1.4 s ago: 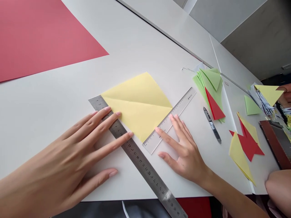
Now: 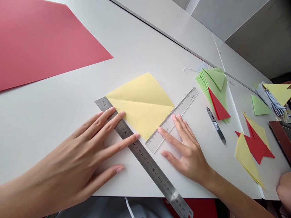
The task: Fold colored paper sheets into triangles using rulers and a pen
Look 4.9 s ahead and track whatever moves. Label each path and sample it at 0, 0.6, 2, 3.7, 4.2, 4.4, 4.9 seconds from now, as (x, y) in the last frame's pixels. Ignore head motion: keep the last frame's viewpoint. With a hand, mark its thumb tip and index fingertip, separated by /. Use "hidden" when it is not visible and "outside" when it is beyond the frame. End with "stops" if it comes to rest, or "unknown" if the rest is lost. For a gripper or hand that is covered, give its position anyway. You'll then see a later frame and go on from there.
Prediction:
steel ruler: (139, 151) (141, 154) (143, 150) (138, 146) (136, 148) (132, 147) (130, 147)
left hand: (121, 165)/(138, 137) (117, 163)/(137, 139) (122, 162)/(140, 137) (119, 157)/(139, 135) (118, 163)/(136, 137) (116, 164)/(136, 137) (115, 167)/(134, 137)
right hand: (162, 151)/(159, 130) (158, 129)/(153, 108) (146, 132)/(137, 110) (136, 137)/(128, 111) (137, 139)/(125, 116) (138, 140)/(125, 117) unknown

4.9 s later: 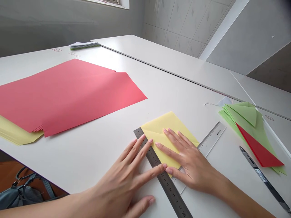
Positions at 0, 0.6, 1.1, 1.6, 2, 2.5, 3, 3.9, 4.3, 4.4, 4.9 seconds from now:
steel ruler: (162, 175) (161, 174) (161, 174) (162, 173) (165, 177) (175, 186) (173, 182) (172, 182) (173, 183) (173, 184) (167, 179)
left hand: (147, 193)/(167, 165) (147, 189)/(167, 164) (147, 190)/(166, 163) (147, 188)/(166, 161) (149, 186)/(167, 162) (149, 207)/(176, 195) (151, 208)/(179, 196) (153, 209)/(180, 195) (154, 214)/(179, 195) (154, 216)/(179, 195) (153, 217)/(177, 197)

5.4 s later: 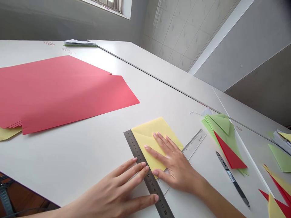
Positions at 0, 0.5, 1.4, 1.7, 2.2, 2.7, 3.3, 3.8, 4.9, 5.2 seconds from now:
steel ruler: (150, 179) (150, 179) (151, 177) (151, 177) (151, 180) (151, 180) (150, 180) (150, 180) (156, 184) (160, 191)
left hand: outside/(160, 202) (134, 214)/(159, 198) (135, 211)/(160, 195) (137, 215)/(161, 199) outside/(161, 199) outside/(160, 200) outside/(161, 200) outside/(161, 199) (141, 209)/(159, 185) (147, 172)/(152, 164)

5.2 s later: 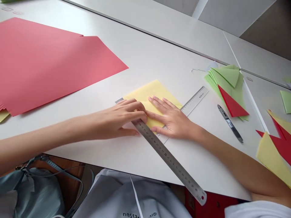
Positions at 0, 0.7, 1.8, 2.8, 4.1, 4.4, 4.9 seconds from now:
steel ruler: (155, 143) (153, 157) (160, 151) (157, 136) (142, 135) stops
left hand: (141, 131)/(145, 125) (129, 140)/(144, 145) (146, 125)/(151, 131) (143, 147)/(158, 139) (136, 153)/(141, 125) stops
right hand: (150, 128)/(141, 111) (151, 129)/(142, 110) (150, 128)/(141, 111) (162, 127)/(146, 114) unknown

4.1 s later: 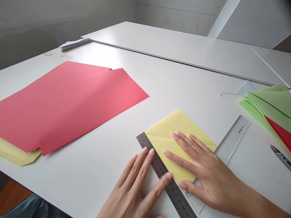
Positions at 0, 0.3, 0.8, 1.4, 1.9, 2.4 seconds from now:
left hand: (163, 214)/(172, 175) (162, 211)/(172, 173) (165, 216)/(172, 176) (164, 210)/(175, 178) (161, 204)/(175, 175) (164, 205)/(175, 174)

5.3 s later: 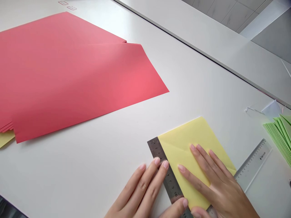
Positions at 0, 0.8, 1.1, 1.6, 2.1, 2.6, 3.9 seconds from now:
steel ruler: (181, 208) (181, 208) (182, 210) outside outside outside outside
left hand: (166, 211)/(188, 197) outside/(187, 197) outside/(190, 199) outside/(198, 205) outside/(195, 208) outside/(193, 211) outside/(203, 217)
right hand: (186, 209)/(178, 168) (187, 210)/(179, 168) (188, 208)/(180, 169) (193, 204)/(183, 165) (196, 196)/(185, 161) (194, 194)/(185, 161) (199, 192)/(185, 162)

